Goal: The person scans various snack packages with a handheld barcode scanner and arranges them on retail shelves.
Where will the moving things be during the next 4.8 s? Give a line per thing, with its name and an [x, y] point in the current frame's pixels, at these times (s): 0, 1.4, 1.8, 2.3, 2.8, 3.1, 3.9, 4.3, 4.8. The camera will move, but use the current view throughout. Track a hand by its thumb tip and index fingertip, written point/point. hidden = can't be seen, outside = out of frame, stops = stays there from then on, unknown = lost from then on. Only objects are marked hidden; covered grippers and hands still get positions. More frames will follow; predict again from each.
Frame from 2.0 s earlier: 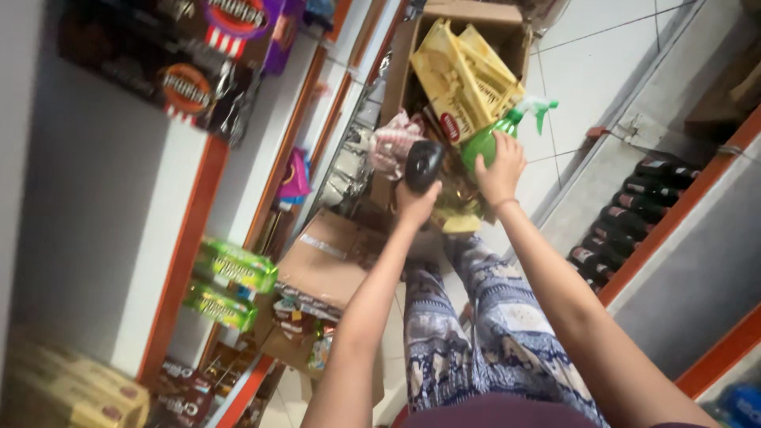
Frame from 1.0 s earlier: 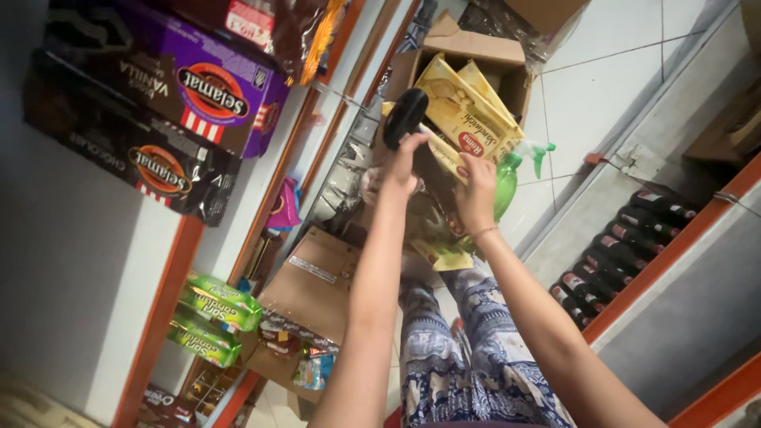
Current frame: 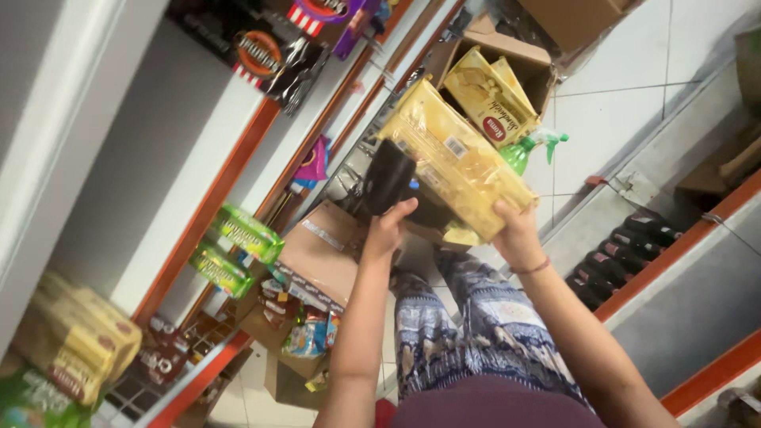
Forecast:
black handheld barcode scanner: [389, 178] [230, 366] [195, 378] [127, 421] [116, 375] [114, 369] [113, 368] [124, 368] [232, 342]
yellow Roma Sandwichi pack: [458, 160] [238, 358] [192, 380] [185, 347] [119, 285] [110, 281] [105, 285] [116, 276] [97, 276]
left hand: [414, 203]/[410, 172] [260, 395]/[250, 359] [225, 397]/[212, 366] outside/[134, 391] [135, 378]/[114, 356] [135, 369]/[111, 349] [131, 368]/[109, 347] [143, 368]/[122, 348] [252, 351]/[251, 343]
right hand: [496, 205]/[495, 172] [286, 403]/[271, 399] outside [238, 383]/[225, 342] [154, 308]/[133, 276] [130, 297]/[121, 267] [113, 297]/[103, 268] [132, 287]/[125, 260] [298, 285]/[296, 269]

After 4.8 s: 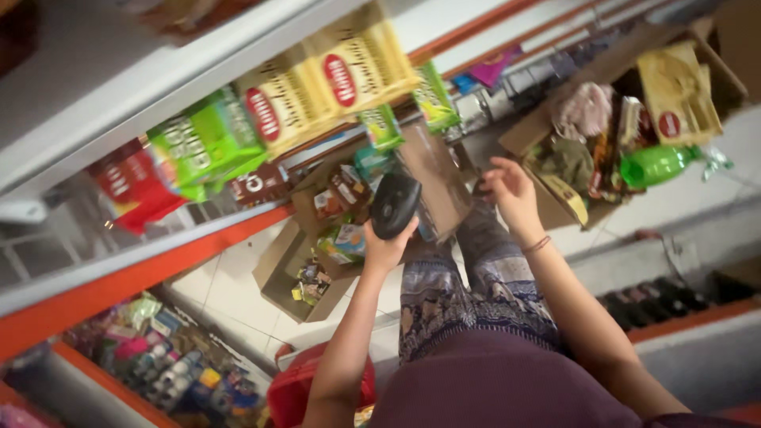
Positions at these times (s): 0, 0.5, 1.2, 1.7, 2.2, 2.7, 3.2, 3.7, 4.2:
black handheld barcode scanner: [394, 204] [535, 179] [669, 79] [688, 62] [657, 67] [712, 54] [736, 120] outside outside
yellow Roma Sandwichi pack: [675, 93] [675, 93] [685, 81] [707, 71] [714, 104] outside outside outside outside
left hand: [417, 220]/[410, 214] [553, 197]/[542, 188] [682, 101]/[672, 98] [702, 84]/[692, 79] [668, 81]/[665, 78] [735, 85]/[729, 55] outside/[757, 120] outside outside
right hand: [493, 175]/[492, 161] [601, 201]/[600, 189] [674, 130]/[701, 128] [691, 107]/[711, 103] [711, 139]/[724, 117] outside outside outside outside

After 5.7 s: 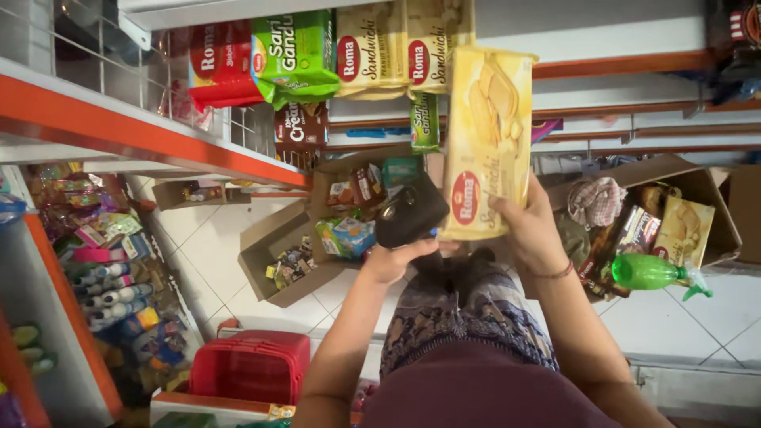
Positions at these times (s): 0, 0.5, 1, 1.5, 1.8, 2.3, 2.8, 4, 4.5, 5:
black handheld barcode scanner: [411, 214] [389, 172] [364, 138] [356, 122] [357, 121] [364, 143] [479, 196] [653, 211] [663, 204] [688, 201]
yellow Roma Sandwichi pack: [489, 143] [448, 80] [433, 59] [418, 61] [416, 61] [414, 69] stops
yellow Roma Sandwichi pack: [683, 233] [683, 233] [683, 233] [683, 233] [683, 233] [683, 233] [683, 233] [648, 223] [654, 220] [652, 187]
left hand: [433, 245]/[437, 210] [415, 198]/[410, 169] [393, 156]/[383, 136] [386, 139]/[368, 101] [388, 140]/[369, 98] [397, 152]/[384, 139] [492, 216]/[488, 210] [654, 229]/[650, 227] [669, 224]/[665, 220] [688, 227]/[690, 216]
right hand: [489, 200]/[496, 157] [457, 136]/[468, 87] [439, 97]/[460, 50] [426, 89]/[450, 42] [425, 88]/[447, 43] [460, 103]/[484, 59] [537, 230]/[547, 219] [646, 245]/[657, 247] [652, 243]/[668, 240] [662, 226]/[674, 211]

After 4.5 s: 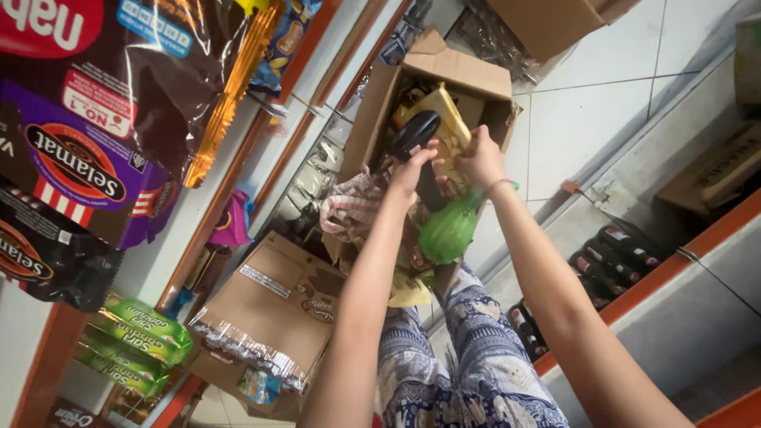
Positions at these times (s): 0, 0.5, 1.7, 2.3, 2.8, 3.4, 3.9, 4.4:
black handheld barcode scanner: [415, 134] [413, 135] [331, 325] outside outside outside outside outside
yellow Roma Sandwichi pack: [442, 128] [390, 127] [374, 259] [290, 385] outside outside outside outside
left hand: [434, 152]/[434, 142] [435, 163]/[430, 145] [364, 345]/[344, 304] outside outside outside outside outside
right hand: [455, 161]/[471, 136] [432, 158]/[428, 135] [431, 269]/[415, 230] outside/[336, 394] outside outside outside outside

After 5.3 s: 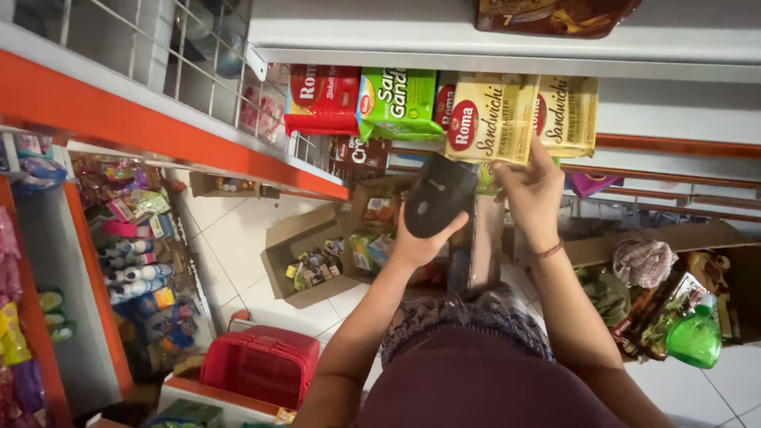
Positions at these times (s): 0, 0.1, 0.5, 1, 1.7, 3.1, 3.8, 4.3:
black handheld barcode scanner: [439, 195] [441, 195] [441, 200] [446, 199] [455, 195] [691, 315] [660, 301] [667, 297]
left hand: [464, 216]/[453, 196] [466, 218]/[458, 194] [467, 218]/[435, 154] [472, 214]/[429, 146] [477, 208]/[481, 175] [692, 338]/[686, 326] [666, 322]/[654, 307] [676, 317]/[655, 305]
right hand: [495, 164]/[518, 123] [497, 162]/[516, 122] [492, 157]/[508, 116] [487, 155]/[507, 113] [491, 152]/[518, 117] [707, 377]/[729, 381] [685, 338]/[700, 347] [665, 343]/[669, 352]

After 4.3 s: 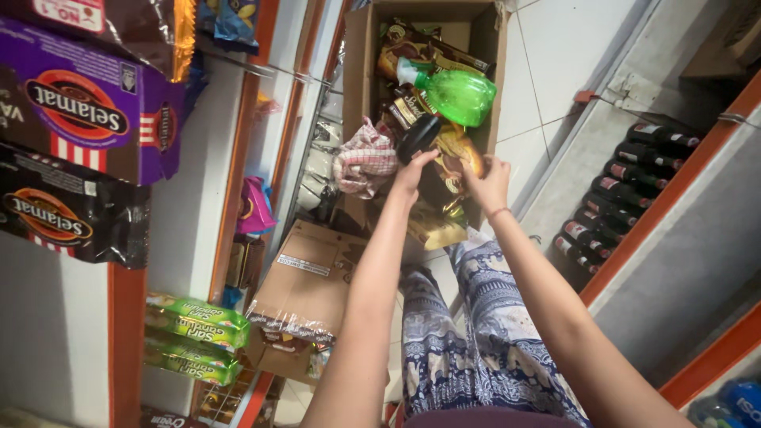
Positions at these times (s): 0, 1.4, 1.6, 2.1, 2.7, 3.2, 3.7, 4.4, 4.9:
black handheld barcode scanner: [417, 138] [383, 290] [342, 338] [306, 413] outside outside outside [159, 419] [159, 415]
brown Roma Sandwichi chocolate pack: [457, 160] [427, 187] [407, 226] [364, 289] [291, 363] [269, 370] [199, 292] [149, 277] [153, 285]
left hand: [435, 150]/[429, 144] [395, 315]/[386, 287] [358, 358]/[351, 343] outside/[314, 419] outside/[280, 427] outside outside [185, 423]/[154, 399] [184, 418]/[153, 396]
right hand: [464, 168]/[485, 155] [469, 231]/[451, 196] [446, 285]/[420, 244] [403, 361]/[379, 324] outside outside/[279, 413] [231, 386]/[200, 343] [144, 348]/[105, 312] [146, 355]/[108, 324]

